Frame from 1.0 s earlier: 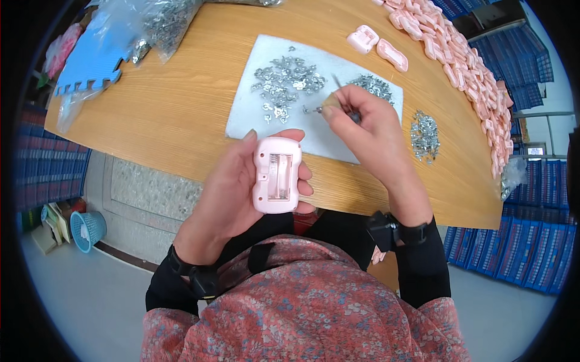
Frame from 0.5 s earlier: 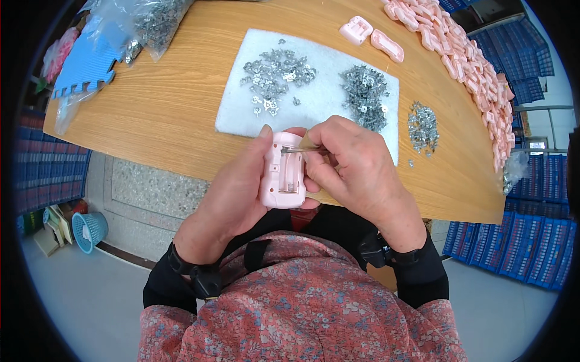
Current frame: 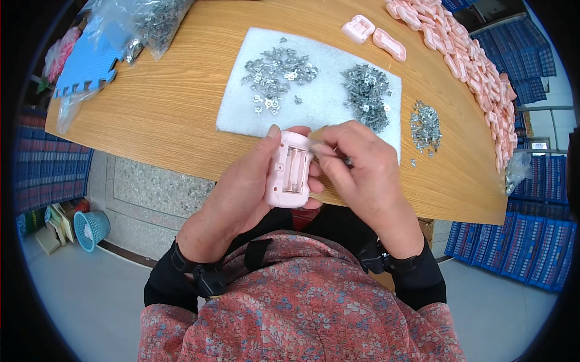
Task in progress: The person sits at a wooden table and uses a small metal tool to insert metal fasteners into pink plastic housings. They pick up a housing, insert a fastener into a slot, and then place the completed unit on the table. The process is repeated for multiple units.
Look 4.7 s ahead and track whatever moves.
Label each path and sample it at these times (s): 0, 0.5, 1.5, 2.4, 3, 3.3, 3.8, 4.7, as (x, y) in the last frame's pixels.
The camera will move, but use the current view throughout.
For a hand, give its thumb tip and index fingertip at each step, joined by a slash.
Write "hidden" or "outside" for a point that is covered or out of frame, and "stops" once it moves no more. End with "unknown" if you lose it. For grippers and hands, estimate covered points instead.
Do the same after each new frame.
pink plastic housing: (289, 169) (305, 185) (291, 181) (350, 200) (369, 217) (375, 216) (383, 215) (412, 222)
metal tweezers: (332, 153) (346, 137) (354, 147) (393, 178) (406, 193) (413, 196) (419, 196) (433, 216)
left hand: (270, 126)/(311, 135) (302, 165)/(311, 139) (302, 157)/(334, 165) (346, 168)/(358, 173) (376, 197)/(378, 192) (380, 195)/(380, 190) (393, 195)/(392, 194) (421, 224)/(416, 209)
right hand: (322, 156)/(321, 138) (317, 155)/(319, 154) (327, 166)/(321, 156) (376, 196)/(369, 186) (392, 205)/(379, 203) (404, 208)/(388, 206) (410, 206)/(395, 204) (428, 218)/(419, 209)

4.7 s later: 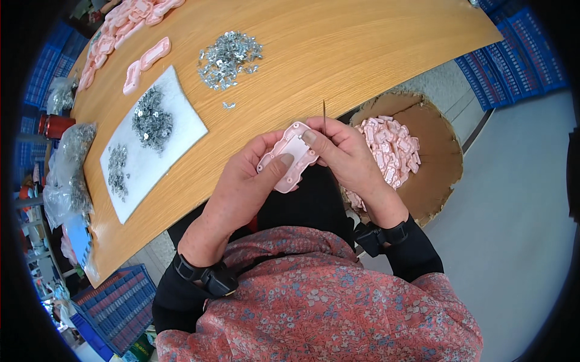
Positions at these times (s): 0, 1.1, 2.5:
pink plastic housing: (289, 157) (328, 144) (340, 148)
metal tweezers: (324, 119) hidden (359, 143)
left hand: (289, 155)/(291, 136) (327, 145)/(324, 124) (338, 150)/(338, 130)
right hand: (309, 133)/(296, 132) (356, 131)/(341, 123) (370, 156)/(373, 153)

